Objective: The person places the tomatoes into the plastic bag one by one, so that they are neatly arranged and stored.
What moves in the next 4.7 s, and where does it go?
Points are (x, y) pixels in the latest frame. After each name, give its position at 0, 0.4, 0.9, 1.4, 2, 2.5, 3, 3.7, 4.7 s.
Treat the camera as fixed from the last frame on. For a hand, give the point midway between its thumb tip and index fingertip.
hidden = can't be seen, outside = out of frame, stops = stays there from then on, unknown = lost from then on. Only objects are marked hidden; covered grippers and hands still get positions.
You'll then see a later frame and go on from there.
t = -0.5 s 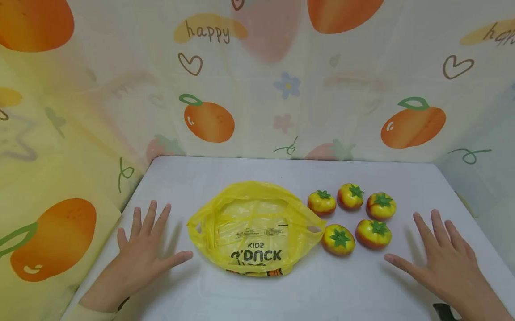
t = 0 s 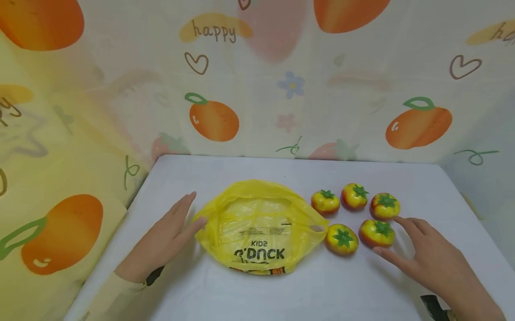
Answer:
yellow-red tomato: (377, 234) (377, 234) (377, 234) (376, 233) (375, 234) (372, 221) (323, 205) (255, 204) (237, 204)
left hand: (195, 206) (209, 203) (212, 203) (215, 206) (213, 209) (212, 211) (209, 210) (205, 210) (205, 212)
right hand: (380, 234) (370, 231) (366, 231) (364, 232) (364, 231) (360, 221) (312, 204) (246, 204) (227, 204)

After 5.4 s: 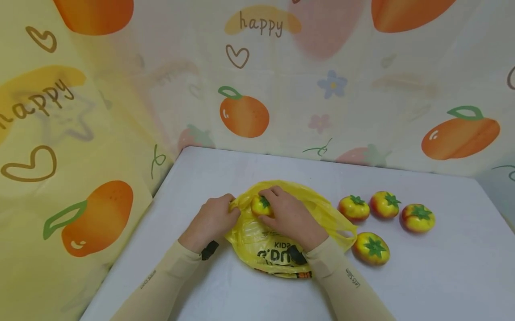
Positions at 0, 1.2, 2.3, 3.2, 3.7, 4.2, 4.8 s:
yellow-red tomato: (371, 249) (371, 249) (371, 249) (369, 247) (377, 237) (361, 210) (313, 203)
right hand: (254, 205) (274, 207) (358, 241) (353, 243) (360, 234) (347, 207) (300, 200)

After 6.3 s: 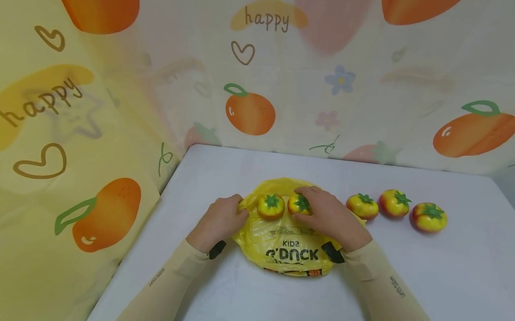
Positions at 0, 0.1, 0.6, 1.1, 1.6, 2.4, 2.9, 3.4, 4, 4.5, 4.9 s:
right hand: (290, 204) (290, 203) (289, 203) (289, 204) (289, 204) (336, 199) (395, 199) (419, 203) (413, 208) stops

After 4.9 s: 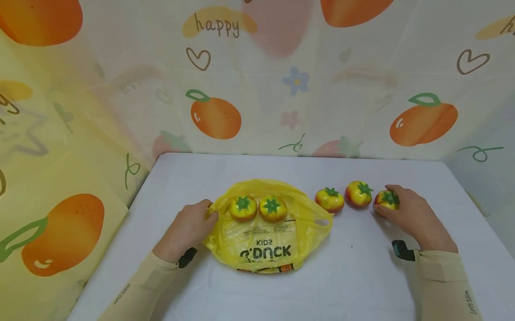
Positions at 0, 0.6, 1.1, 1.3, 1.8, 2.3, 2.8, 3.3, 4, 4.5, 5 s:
yellow-red tomato: (387, 203) (389, 202) (390, 200) (389, 198) (367, 192) (304, 197) (263, 218) (244, 234) (235, 239) stops
right hand: (376, 199) (377, 200) (378, 197) (377, 195) (352, 188) (289, 194) (247, 217) (228, 232) (221, 238) (222, 239) (224, 236)

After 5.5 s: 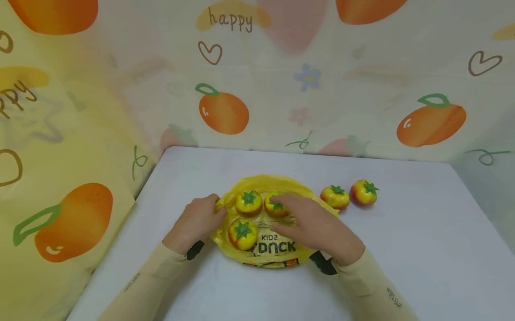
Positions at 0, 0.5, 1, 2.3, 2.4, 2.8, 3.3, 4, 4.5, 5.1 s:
yellow-red tomato: (364, 193) (364, 193) (364, 193) (364, 193) (363, 193) (362, 193) (366, 191) (364, 187) (334, 193) (306, 206)
right hand: (266, 214) (322, 189) (351, 181) (352, 186) (351, 186) (350, 187) (352, 186) (349, 181) (320, 189) (290, 203)

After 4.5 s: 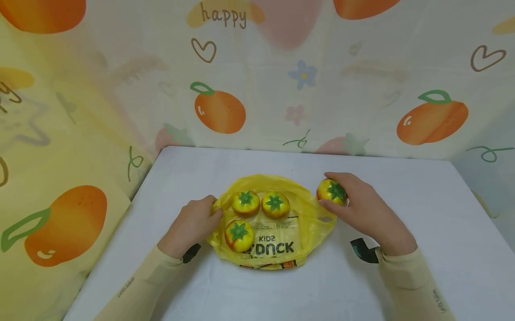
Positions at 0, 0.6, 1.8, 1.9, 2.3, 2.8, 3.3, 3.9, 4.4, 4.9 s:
yellow-red tomato: (332, 193) (304, 207) (269, 240) (268, 240) (267, 244) (268, 244) stops
right hand: (318, 189) (287, 204) (253, 240) (253, 241) (251, 245) (253, 244) (280, 212) (319, 184) (320, 185) (320, 189)

